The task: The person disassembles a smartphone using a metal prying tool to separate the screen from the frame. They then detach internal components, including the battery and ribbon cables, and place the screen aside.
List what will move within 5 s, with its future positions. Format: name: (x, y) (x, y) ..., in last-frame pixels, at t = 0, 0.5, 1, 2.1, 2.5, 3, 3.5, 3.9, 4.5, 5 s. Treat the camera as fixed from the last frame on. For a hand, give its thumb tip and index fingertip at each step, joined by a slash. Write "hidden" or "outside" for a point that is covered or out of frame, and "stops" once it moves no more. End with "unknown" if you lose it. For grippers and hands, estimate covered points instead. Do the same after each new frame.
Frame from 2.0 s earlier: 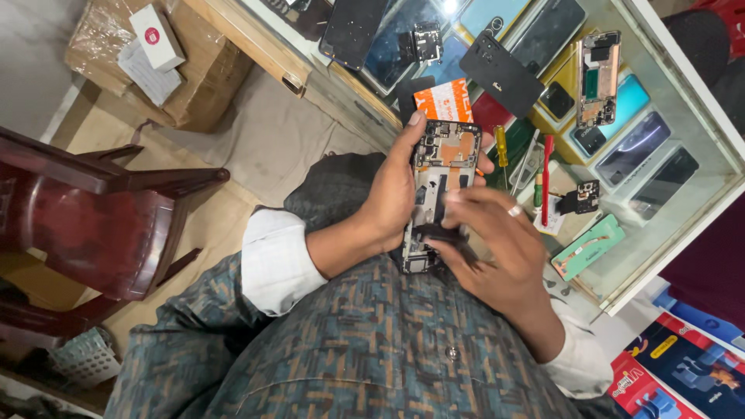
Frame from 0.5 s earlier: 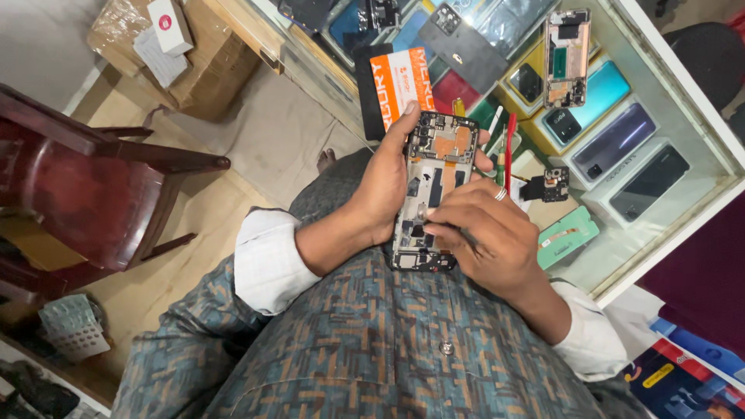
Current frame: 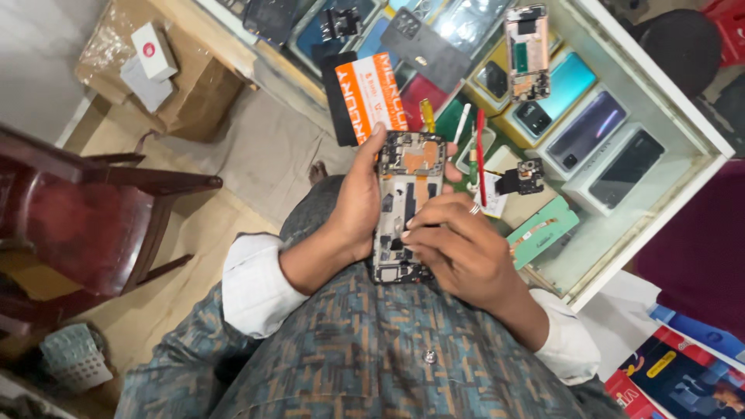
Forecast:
opened smartphone with exposed circuit board and orange ribbon cable: (409, 206) (419, 211) (433, 199) (296, 148) (226, 117) (252, 115) (295, 122) (320, 132) (305, 127) (311, 146)
small piece of black adhesive film: hidden hidden hidden (362, 171) (389, 216) (414, 253) (434, 292) hidden hidden hidden
left hand: (377, 124)/(450, 147) (397, 125)/(468, 154) (418, 107)/(480, 148) (268, 57)/(347, 89) (182, 32)/(275, 60) (217, 24)/(304, 64) (270, 24)/(351, 75) (305, 31)/(384, 83) (272, 41)/(347, 63) (282, 64)/(352, 87)
right hand: (407, 242)/(410, 235) (428, 249)/(431, 235) (440, 233)/(442, 222) (377, 170)/(384, 158) (410, 218)/(397, 202) (410, 254)/(418, 243) (447, 276)/(453, 272) (495, 300)/(496, 302) (286, 173)/(278, 155) (286, 185)/(290, 175)

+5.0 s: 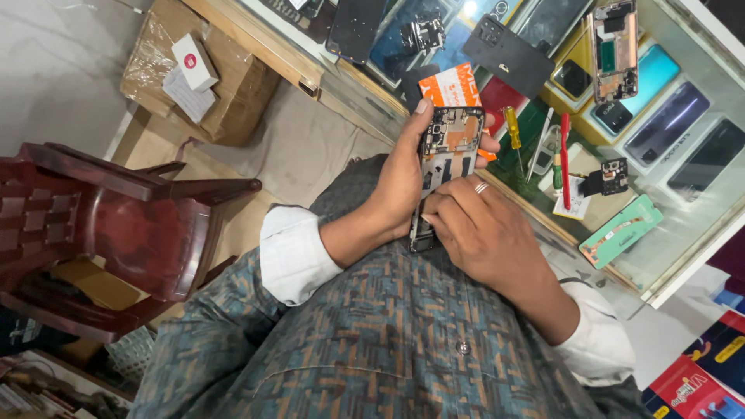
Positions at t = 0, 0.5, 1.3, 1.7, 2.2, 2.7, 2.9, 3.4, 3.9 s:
opened smartphone with exposed circuit board and orange ribbon cable: (446, 175) (459, 173) (460, 181) (468, 179) (472, 175) (475, 175) (476, 169) (485, 161) (488, 175)
left hand: (424, 100)/(485, 115) (436, 96)/(501, 119) (441, 105)/(501, 129) (450, 105)/(510, 130) (456, 100)/(516, 128) (460, 93)/(526, 127) (460, 86)/(525, 120) (477, 73)/(538, 114) (485, 89)/(543, 135)
right hand: (428, 215)/(437, 207) (460, 211)/(467, 201) (447, 216)/(448, 212) (453, 218)/(458, 207) (456, 216)/(458, 205) (463, 230)/(462, 220) (462, 220)/(472, 215) (459, 215)/(456, 208) (473, 226)/(467, 228)

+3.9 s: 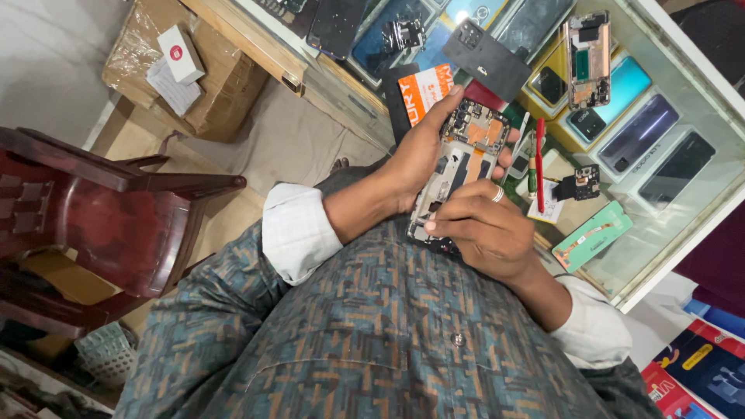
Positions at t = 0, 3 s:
opened smartphone with exposed circuit board and orange ribbon cable: (458, 173) (414, 165)
left hand: (455, 88)/(511, 135) (383, 69)/(477, 108)
right hand: (439, 222)/(432, 224) outside

